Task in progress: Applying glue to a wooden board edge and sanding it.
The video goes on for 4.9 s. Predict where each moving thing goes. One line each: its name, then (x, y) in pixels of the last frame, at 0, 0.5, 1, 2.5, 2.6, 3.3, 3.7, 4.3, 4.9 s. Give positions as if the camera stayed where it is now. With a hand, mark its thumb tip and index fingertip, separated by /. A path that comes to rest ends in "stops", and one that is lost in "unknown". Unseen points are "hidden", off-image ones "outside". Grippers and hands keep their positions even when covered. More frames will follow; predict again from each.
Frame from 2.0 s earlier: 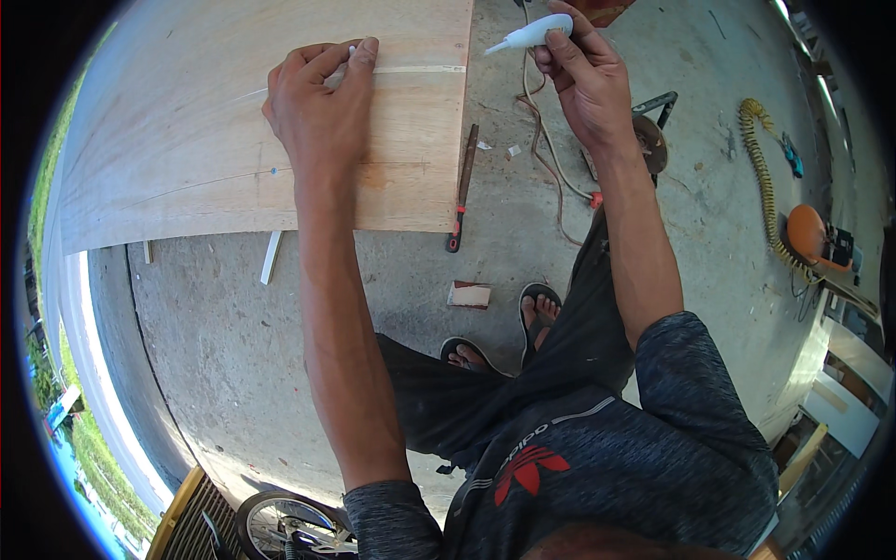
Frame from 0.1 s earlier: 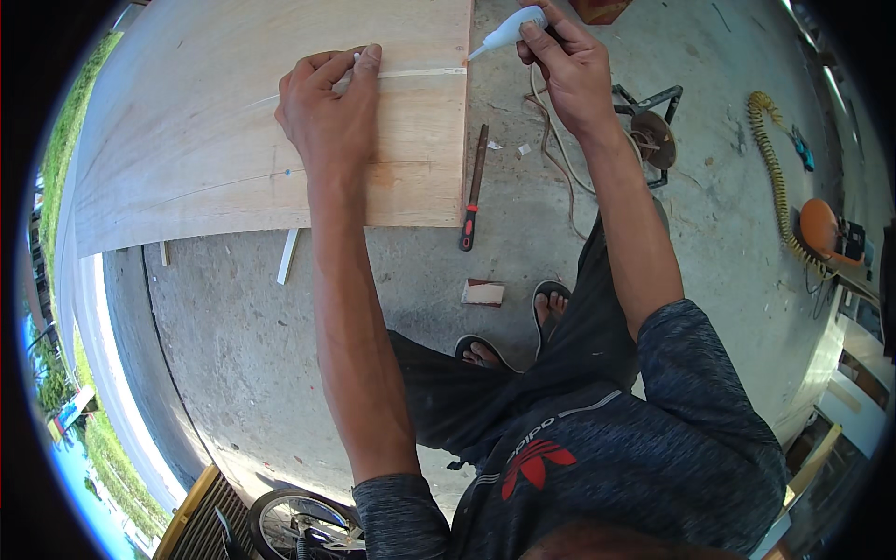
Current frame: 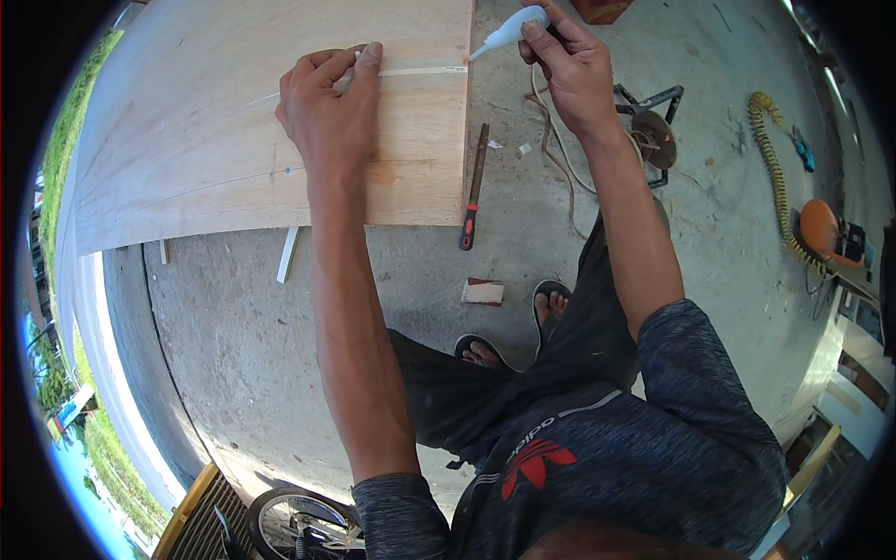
small white glue bottle: (512, 28) (512, 31) (510, 36) (479, 231) (478, 231) (464, 284) (451, 319) (457, 289) (503, 266)
white glue bottle cap: (343, 80) (343, 79) (341, 77) (440, 218) (432, 222) (437, 265) (418, 288) hidden hidden
left hand: (382, 49)/(360, 55) (381, 50)/(358, 53) (377, 50)/(362, 52) (427, 236)/(461, 211) (419, 240)/(453, 215) (445, 283)/(472, 270) (426, 312)/(456, 310) (448, 292)/(461, 282) (447, 125)/(367, 74)
right hand: (526, 26)/(517, 4) (525, 29)/(514, 8) (520, 32)/(507, 14) (492, 255)/(486, 230) (490, 255)/(485, 229) (473, 300)/(454, 285) (463, 339)/(452, 335) (462, 306)/(458, 297) (505, 257)/(503, 229)

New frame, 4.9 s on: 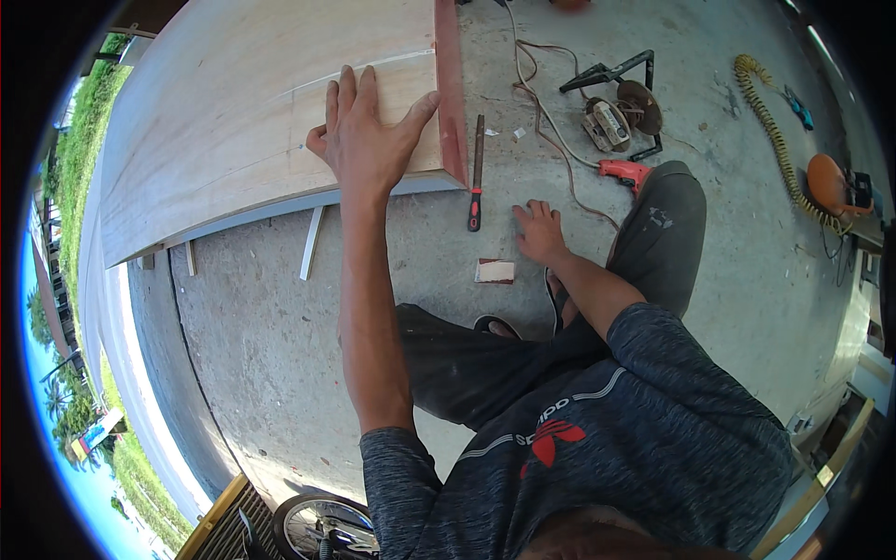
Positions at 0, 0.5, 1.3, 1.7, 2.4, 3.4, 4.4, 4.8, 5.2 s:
small white glue bottle: (514, 239) (549, 220) stops
sandpaper-wrapped wooden block: (494, 270) (487, 276) (500, 56) (411, 14) hidden hidden (440, 46) (423, 31) (409, 47)
left hand: (437, 99)/(368, 67) (443, 65)/(392, 23) (448, 68)/(399, 12) (391, 54)/(327, 1) (362, 29)/(329, 22) (354, 33)/(322, 29) unknown
right hand: (518, 239)/(514, 212) (497, 291)/(478, 271) (504, 62)/(499, 46) (435, 23)/(418, 3) (433, 17)/(418, 2) (436, 13)/outside (462, 51)/(446, 36) (452, 47)/(435, 30) (438, 48)/(419, 34)

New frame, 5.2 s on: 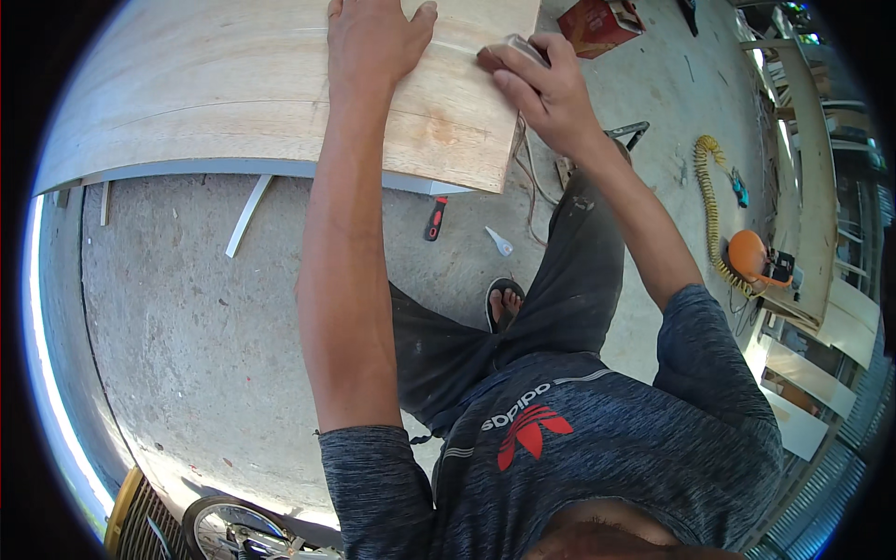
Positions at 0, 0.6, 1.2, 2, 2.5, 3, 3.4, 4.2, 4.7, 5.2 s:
sandpaper-wrapped wooden block: (510, 55) (510, 63) (510, 71) (512, 83) outside (502, 49) (522, 66) (477, 147) outside outside
right hand: (505, 61)/(496, 38) outside (502, 83)/(489, 60) (503, 99)/(491, 76) (513, 4)/outside (492, 65)/(482, 42) (510, 75)/(498, 51) (466, 148)/(452, 121) (496, 20)/(487, 1) (507, 6)/outside

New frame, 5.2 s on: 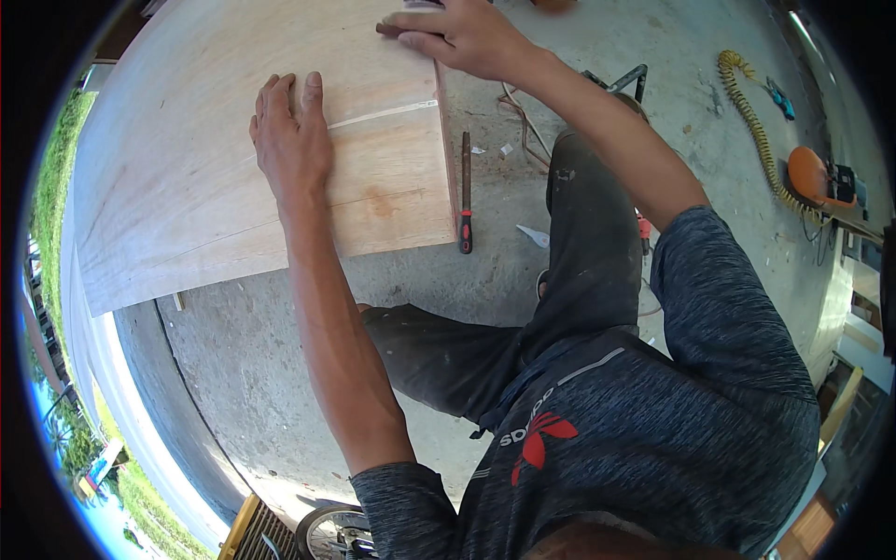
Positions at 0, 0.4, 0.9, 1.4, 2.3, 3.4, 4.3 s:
sandpaper-wrapped wooden block: (406, 17) (417, 39) outside (398, 2) hidden hidden (420, 107)
left hand: (321, 71)/(299, 73) (325, 89)/(278, 81) (339, 77)/(287, 69) unknown
right hand: (414, 26)/(400, 7) (411, 57)/(393, 38) outside (403, 13)/(392, 1) outside outside (414, 125)/(399, 110)

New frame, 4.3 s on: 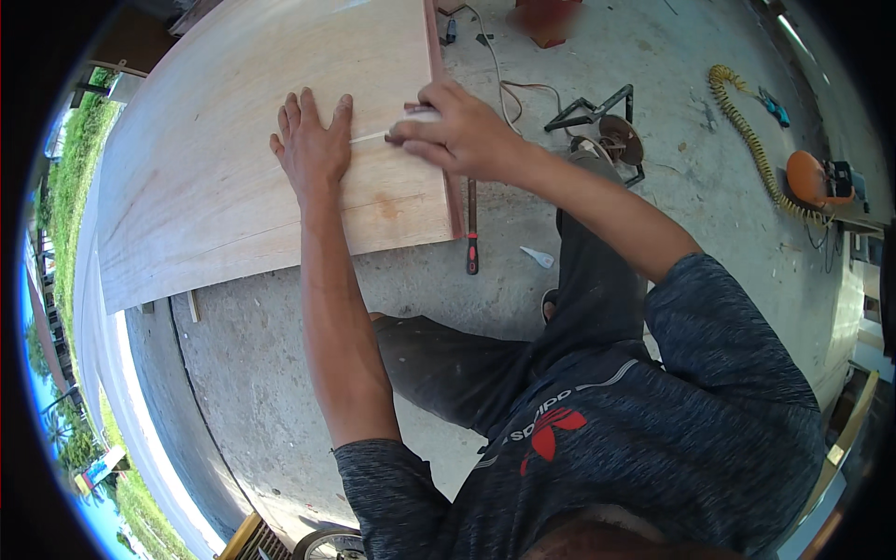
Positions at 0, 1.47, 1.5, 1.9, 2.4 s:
sandpaper-wrapped wooden block: (414, 123) (499, 304) stops
left hand: (348, 96)/(304, 86) (274, 285)/(276, 278) (280, 278)/(273, 276) (338, 177)/(294, 162) (231, 211)/(211, 230)
right hand: (413, 145)/(400, 131) (542, 176)/(536, 150) (544, 176)/(537, 151) (491, 125)/(485, 93) (272, 127)/(270, 90)

